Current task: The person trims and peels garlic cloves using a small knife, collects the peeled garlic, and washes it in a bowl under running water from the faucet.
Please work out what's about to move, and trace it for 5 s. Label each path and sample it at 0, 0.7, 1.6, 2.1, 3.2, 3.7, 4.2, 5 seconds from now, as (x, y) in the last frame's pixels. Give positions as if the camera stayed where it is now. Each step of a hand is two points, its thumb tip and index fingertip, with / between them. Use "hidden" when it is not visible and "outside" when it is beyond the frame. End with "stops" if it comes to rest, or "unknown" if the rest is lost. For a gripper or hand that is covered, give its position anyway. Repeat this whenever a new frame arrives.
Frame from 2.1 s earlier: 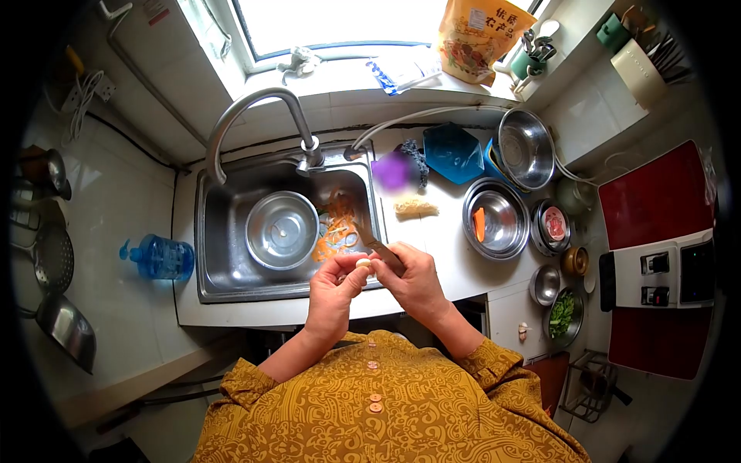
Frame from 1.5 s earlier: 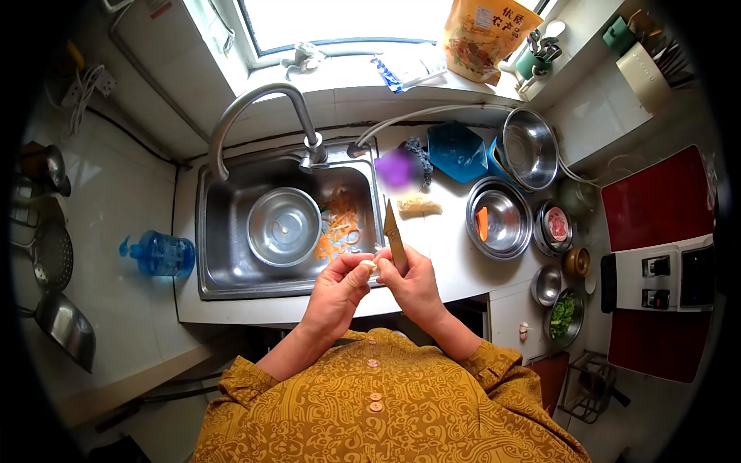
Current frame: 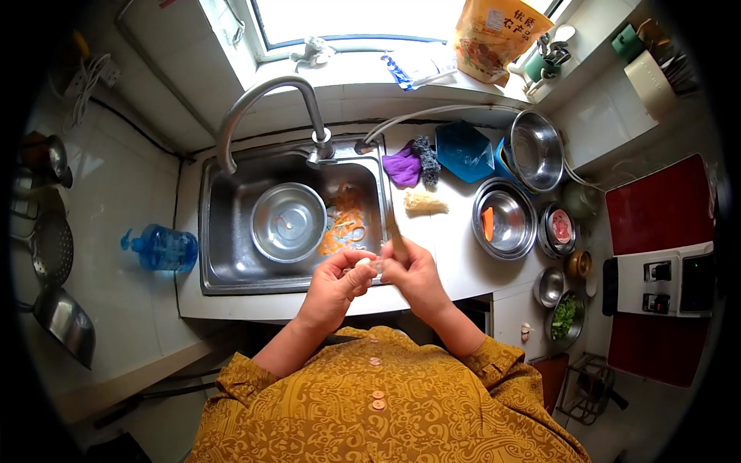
small knife: (395, 236) (391, 223) (451, 232) (451, 237) (443, 240) (439, 251) (432, 238) (434, 246)
garlic clove: (365, 265) (303, 240) (282, 219) stops
garlic clove: hidden hidden (390, 256) (393, 262) (391, 261) (383, 268) stops
left hand: (364, 266)/(372, 257) (301, 231)/(304, 220) (381, 256)/(380, 246) (383, 259)/(385, 254) (385, 262)/(387, 255) (366, 254)/(376, 252) (380, 270)/(374, 263) (379, 274)/(376, 267)
right hand: (382, 262)/(383, 261) (386, 240)/(389, 235) (443, 236)/(425, 234) (425, 250)/(418, 240) (421, 248)/(413, 243) (412, 261)/(408, 253) (405, 253)/(401, 242) (408, 254)/(402, 250)

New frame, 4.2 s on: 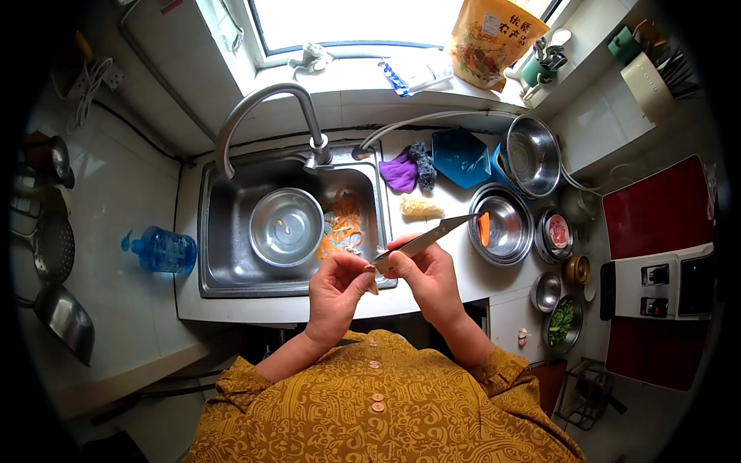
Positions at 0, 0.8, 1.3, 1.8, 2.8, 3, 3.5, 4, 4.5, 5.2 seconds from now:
small knife: (423, 242) (425, 250) (423, 258) (430, 253) (420, 250) (419, 255) (420, 243) (418, 244) (424, 245) (398, 236)
garlic clove: (370, 272) (371, 274) (366, 275) (358, 266) (367, 276) (364, 279) (371, 275) (372, 279) (371, 271) (341, 241)
left hand: (371, 274)/(366, 267) (371, 277)/(368, 270) (366, 277)/(372, 267) (365, 272)/(365, 257) (367, 280)/(360, 278) (353, 269)/(353, 269) (360, 273)/(363, 272) (365, 275)/(368, 276) (370, 272)/(372, 265) (330, 239)/(336, 239)
right hand: (396, 257)/(392, 247) (399, 258)/(393, 254) (391, 268)/(390, 262) (401, 263)/(401, 249) (387, 262)/(386, 256) (383, 270)/(382, 262) (394, 255)/(391, 245) (387, 262)/(385, 255) (395, 256)/(392, 250) (374, 247)/(374, 241)

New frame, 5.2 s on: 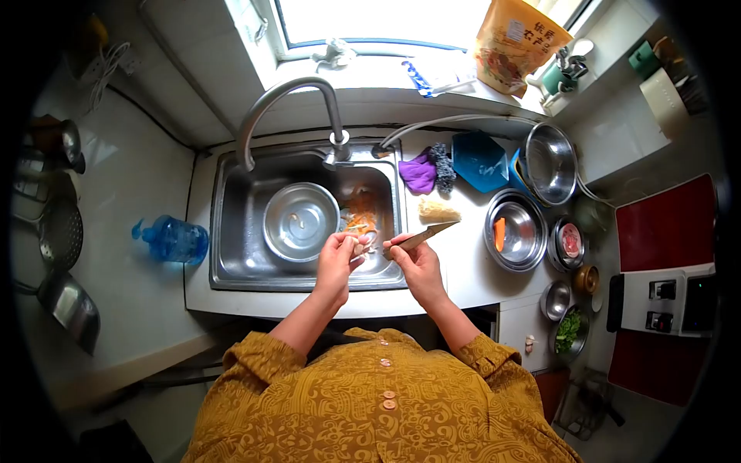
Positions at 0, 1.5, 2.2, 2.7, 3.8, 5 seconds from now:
small knife: (419, 238) (540, 394) (545, 348) (465, 282) (439, 285) (447, 292)
garlic clove: (361, 240) hidden hidden (301, 224) stops
garlic clove: hidden hidden hidden (445, 297) (387, 291) (390, 301)
left hand: (349, 238)/(355, 237) (442, 250)/(443, 246) (496, 322)/(496, 320) (441, 297)/(441, 289) (378, 286)/(387, 285) (387, 295)/(389, 295)
right hand: (395, 248)/(394, 242) (535, 393)/(539, 396) (534, 349)/(533, 347) (451, 298)/(448, 296) (410, 295)/(410, 278) (411, 290)/(415, 282)

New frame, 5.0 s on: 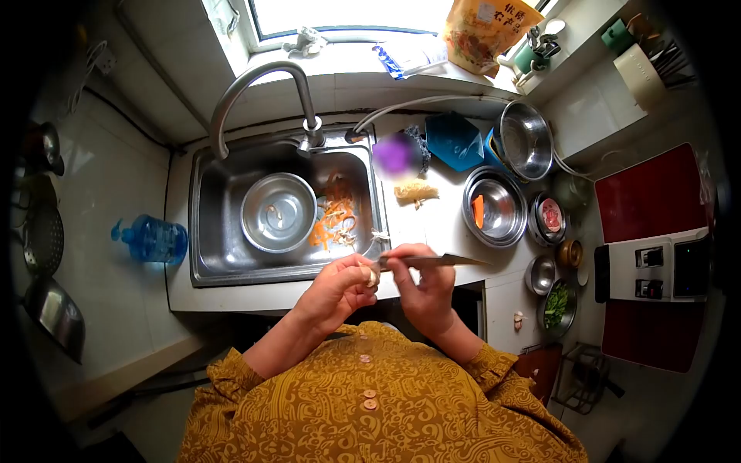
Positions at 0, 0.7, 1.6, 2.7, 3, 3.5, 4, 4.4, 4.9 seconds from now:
small knife: (430, 262) (414, 237) (425, 235) (437, 229) (425, 251) (423, 229) (425, 227) (418, 204) (379, 229)
garlic clove: (372, 277) (356, 246) (368, 241) (377, 245) (379, 243) (362, 254) (351, 250) (353, 249) (354, 257)
left hand: (368, 271)/(371, 271) (347, 247)/(346, 241) (356, 244)/(356, 238) (364, 244)/(368, 239) (368, 240)/(364, 237) (368, 254)/(359, 244) (351, 245)/(353, 238) (352, 255)/(343, 237) (359, 262)/(352, 248)
right hand: (392, 262)/(396, 253) (381, 246)/(379, 230) (395, 242)/(389, 227) (406, 236)/(400, 229) (398, 242)/(400, 231) (392, 239)/(386, 232) (392, 233)/(386, 226) (401, 223)/(391, 220) (363, 251)/(366, 257)

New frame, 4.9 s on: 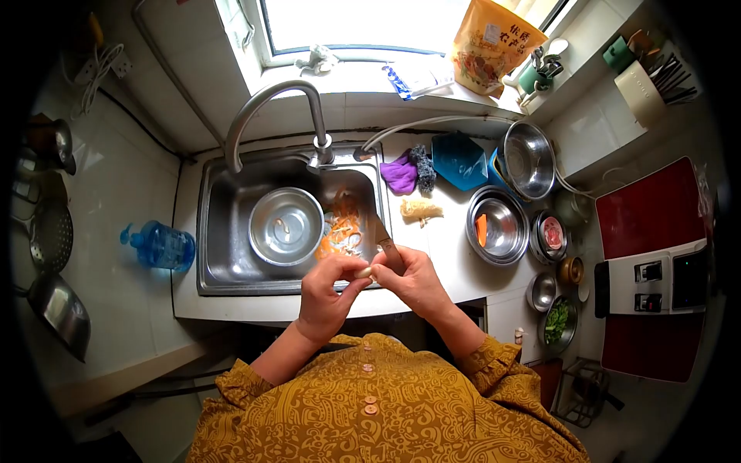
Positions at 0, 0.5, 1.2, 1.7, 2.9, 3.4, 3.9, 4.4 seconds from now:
small knife: (388, 247) (400, 243) (387, 283) (390, 276) (385, 253) (386, 223) (392, 217) (395, 225)
garlic clove: (364, 273) (371, 280) (365, 276) (368, 274) (363, 255) (357, 256) (346, 244) (348, 241)
left hand: (369, 278)/(362, 264) (372, 289)/(364, 279) (357, 270)/(357, 263) (369, 279)/(361, 266) (357, 253)/(354, 248) (362, 254)/(362, 246) (348, 243)/(346, 237) (349, 243)/(344, 237)
right hand: (372, 268)/(375, 273) (376, 271)/(376, 275) (375, 285)/(376, 274) (376, 277)/(383, 275) (377, 259)/(382, 256) (383, 233)/(391, 234) (383, 218)/(369, 223) (364, 232)/(362, 225)

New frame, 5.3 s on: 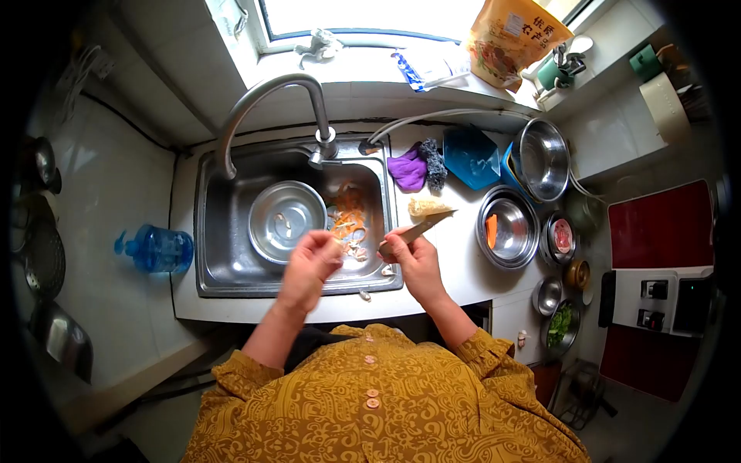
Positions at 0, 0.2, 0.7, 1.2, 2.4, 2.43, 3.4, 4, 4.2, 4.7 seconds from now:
small knife: (416, 231) (419, 252) (460, 319) (475, 331) (531, 344) (533, 348) hidden (472, 288) (428, 279) (412, 248)
garlic clove: (335, 244) (287, 237) stops
garlic clove: hidden hidden (535, 387) (535, 387) (535, 387) (535, 387) hidden (423, 279) (394, 274) (362, 268)
left hand: (335, 243)/(332, 239) (275, 220)/(274, 222) (361, 284)/(354, 276) (365, 296)/(366, 292) (343, 244)/(342, 235) (342, 244)/(341, 234) (464, 289)/(464, 286) (441, 285)/(452, 283) (412, 289)/(412, 278) (335, 275)/(348, 267)
right hand: (392, 238)/(387, 240) (396, 260)/(393, 263) (443, 320)/(439, 323) (459, 332)/(457, 333) (524, 344)/(524, 345) (527, 349)/(527, 350) (541, 368)/(541, 370) (462, 304)/(461, 293) (416, 298)/(418, 284) (405, 256)/(397, 251)

